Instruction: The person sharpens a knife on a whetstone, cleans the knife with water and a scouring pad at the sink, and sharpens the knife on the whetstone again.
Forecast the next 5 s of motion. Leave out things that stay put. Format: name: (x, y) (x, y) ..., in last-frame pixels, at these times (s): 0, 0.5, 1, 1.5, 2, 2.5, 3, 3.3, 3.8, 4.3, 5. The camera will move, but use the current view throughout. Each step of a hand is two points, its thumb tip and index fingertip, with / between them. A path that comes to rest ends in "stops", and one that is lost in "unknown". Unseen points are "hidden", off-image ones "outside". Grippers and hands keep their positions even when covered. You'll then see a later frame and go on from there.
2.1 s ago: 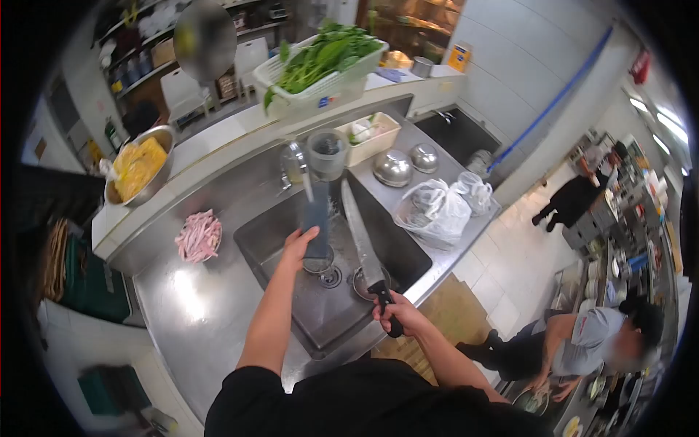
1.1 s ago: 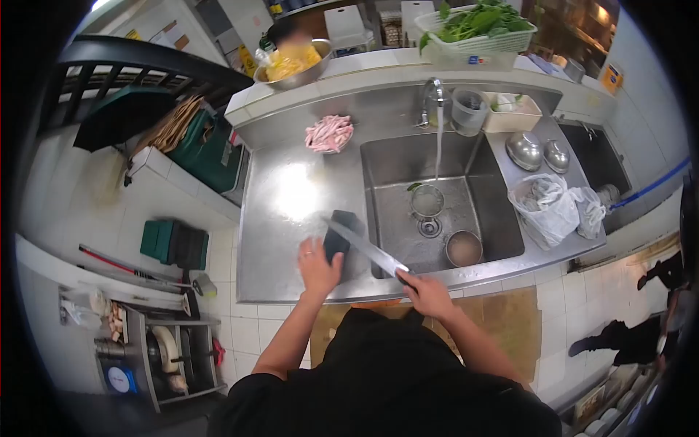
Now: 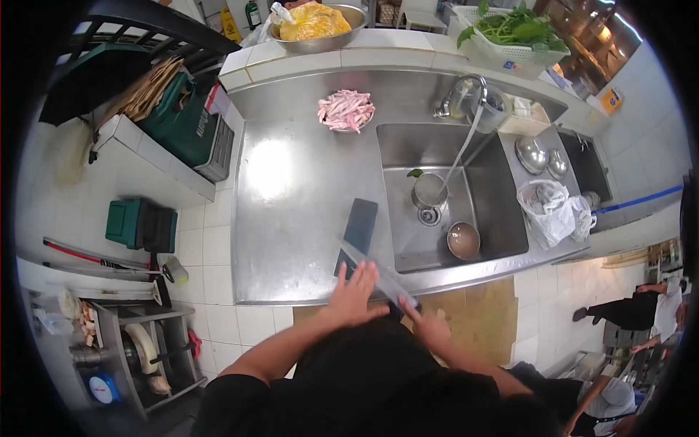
long black-handled knife: (387, 284) (377, 277) (394, 275) (402, 250) (400, 247) (382, 254) (371, 262) (361, 205) (375, 219) (399, 260) (408, 251)
right hand: (414, 313)/(401, 287) (410, 303)/(392, 278) (429, 312)/(415, 283) (429, 293)/(419, 261) (427, 292)/(416, 260) (412, 286)/(394, 259) (408, 289)/(386, 264) (395, 244)/(375, 216) (406, 255)/(391, 226) (428, 296)/(416, 267) (441, 298)/(429, 265)

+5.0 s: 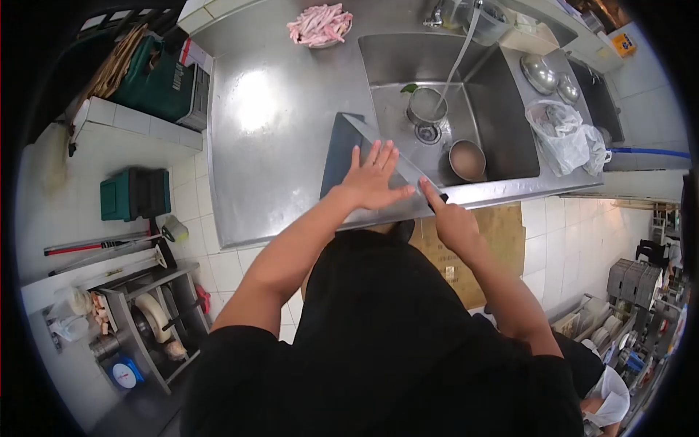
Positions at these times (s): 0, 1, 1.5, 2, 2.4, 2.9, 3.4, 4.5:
long black-handled knife: (401, 165) (368, 184) (368, 178) (397, 219) (397, 189) (411, 217) (418, 214) (346, 110)
left hand: (413, 196)/(392, 150) (378, 204)/(349, 158) (380, 198)/(350, 152) (401, 236)/(387, 193) (409, 203)/(383, 161) (424, 239)/(397, 193) (429, 232)/(399, 189) (362, 115)/(329, 89)
right hand: (444, 221)/(427, 181) (407, 219)/(384, 185) (406, 216)/(385, 182) (424, 238)/(417, 242) (419, 203)/(427, 223) (438, 240)/(437, 239) (441, 233)/(445, 241) (355, 121)/(377, 149)

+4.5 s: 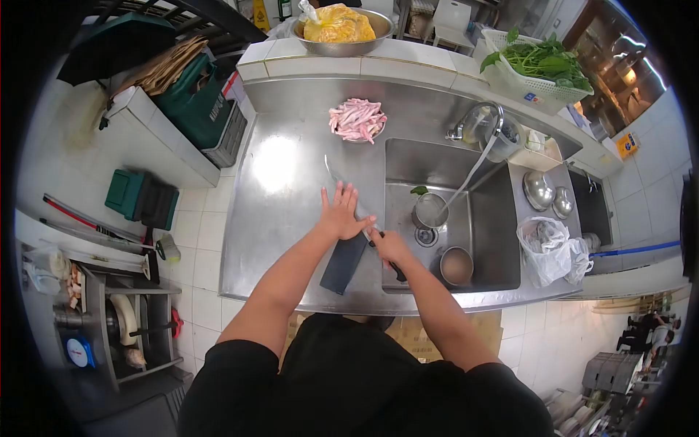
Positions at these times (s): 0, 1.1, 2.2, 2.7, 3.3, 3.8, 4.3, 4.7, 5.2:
long black-handled knife: (362, 213) (371, 275) (401, 280) (407, 279) (401, 314) (387, 309) (376, 296) (367, 279) (375, 295)
left hand: (375, 223)/(352, 190) (381, 290)/(366, 248) (411, 298)/(396, 256) (415, 294)/(400, 251) (404, 332)/(391, 288) (395, 322)/(382, 278) (385, 315)/(371, 270) (376, 293)/(358, 250) (379, 319)/(371, 274)
right hand: (367, 225)/(380, 253) (381, 288)/(393, 290) (412, 294)/(423, 315) (416, 293)/(422, 315) (415, 327)/(420, 340) (400, 324)/(408, 341) (387, 307)/(392, 319) (372, 291)/(384, 307) (387, 308)/(396, 312)

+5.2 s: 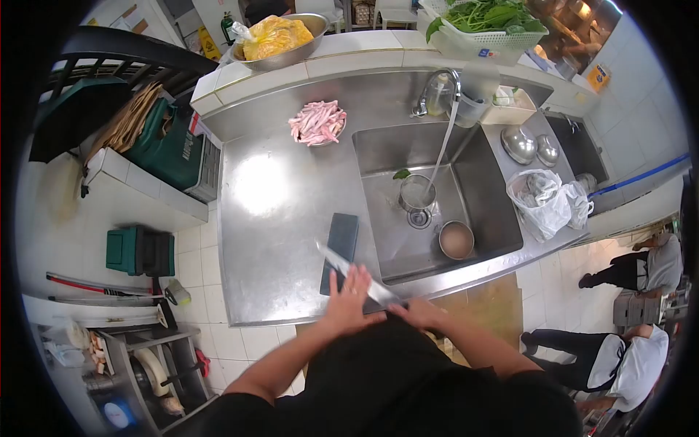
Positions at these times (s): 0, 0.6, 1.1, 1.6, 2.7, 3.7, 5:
long black-handled knife: (376, 291) (393, 277) (400, 269) (393, 273) (435, 190) (384, 290) (479, 263)
left hand: (384, 313)/(366, 271) (401, 298)/(383, 257) (413, 283)/(388, 244) (408, 287)/(382, 247) (364, 228)/(349, 189) (381, 298)/(368, 266) (453, 146)/(454, 144)
right hand: (389, 301)/(401, 302) (407, 285)/(426, 304) (411, 280)/(430, 299) (404, 285)/(423, 306) (429, 196)/(424, 216) (407, 326)/(393, 303) (477, 311)/(487, 281)

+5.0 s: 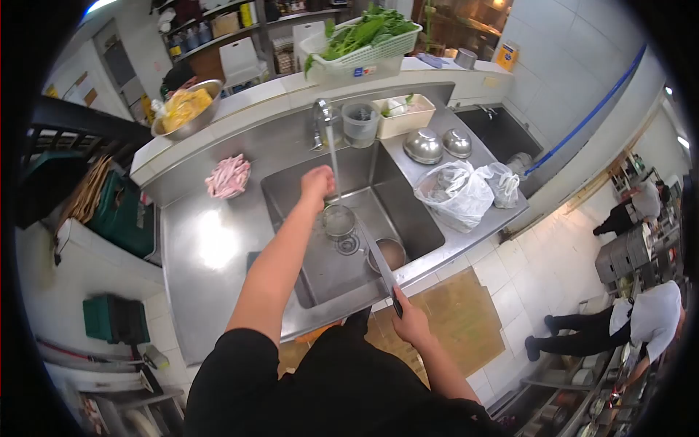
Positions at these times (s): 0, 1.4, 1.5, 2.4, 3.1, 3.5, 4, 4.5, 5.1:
long black-handled knife: (383, 268) (429, 208) (429, 195) (387, 222) (415, 267) (420, 254) (416, 232) (395, 245) (403, 228)
dark scouring pad: (362, 115) (368, 103) (373, 98) (379, 210) (362, 197) (383, 209) (393, 225) (381, 232) (404, 240)
left hand: (329, 167)/(331, 165) (358, 92)/(358, 93) (355, 95)/(358, 96) (363, 216)/(362, 205) (343, 202)/(342, 194) (358, 215)/(367, 204) (367, 230)/(373, 216) (362, 233)/(368, 220) (373, 241)/(380, 226)
right hand: (396, 314)/(398, 283) (430, 253)/(447, 230) (432, 238)/(448, 217) (403, 259)/(404, 233) (440, 306)/(440, 275) (435, 281)/(430, 287) (422, 240)/(423, 258) (409, 260)/(414, 278) (407, 234)/(409, 253)

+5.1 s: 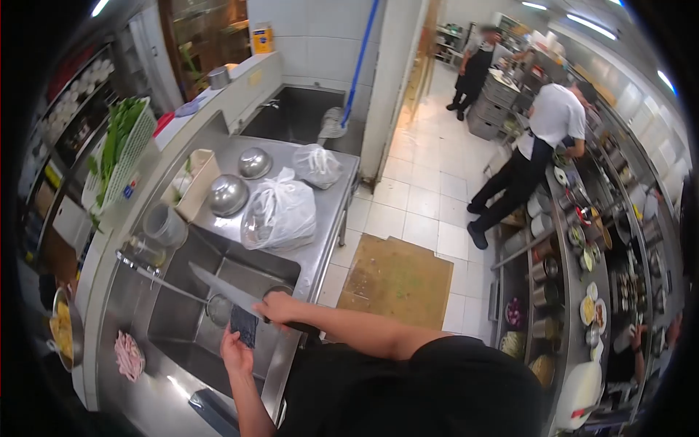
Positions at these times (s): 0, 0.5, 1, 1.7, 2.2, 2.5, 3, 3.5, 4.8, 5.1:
long black-handled knife: (247, 300) (275, 326) (275, 328) (254, 285) (253, 281) (272, 329) (257, 319) (247, 292) (296, 298) (293, 289)
dark scouring pad: (244, 326) (221, 319) (220, 314) (243, 314) (246, 317) (213, 320) (219, 324) (230, 322) (197, 288) (156, 219)
left hand: (236, 331)/(234, 312) (214, 325)/(210, 311) (214, 325)/(211, 309) (234, 324)/(233, 309) (236, 327)/(235, 312) (206, 323)/(204, 308) (210, 331)/(207, 315) (222, 328)/(219, 316) (188, 289)/(186, 285) (150, 230)/(157, 229)
right hand: (253, 304)/(271, 313) (293, 324)/(311, 332) (296, 329)/(316, 336) (265, 292)/(282, 306) (260, 285)/(278, 303) (293, 331)/(314, 341) (278, 325)/(301, 333) (252, 304)/(253, 291) (350, 314)/(322, 299) (334, 318)/(313, 295)

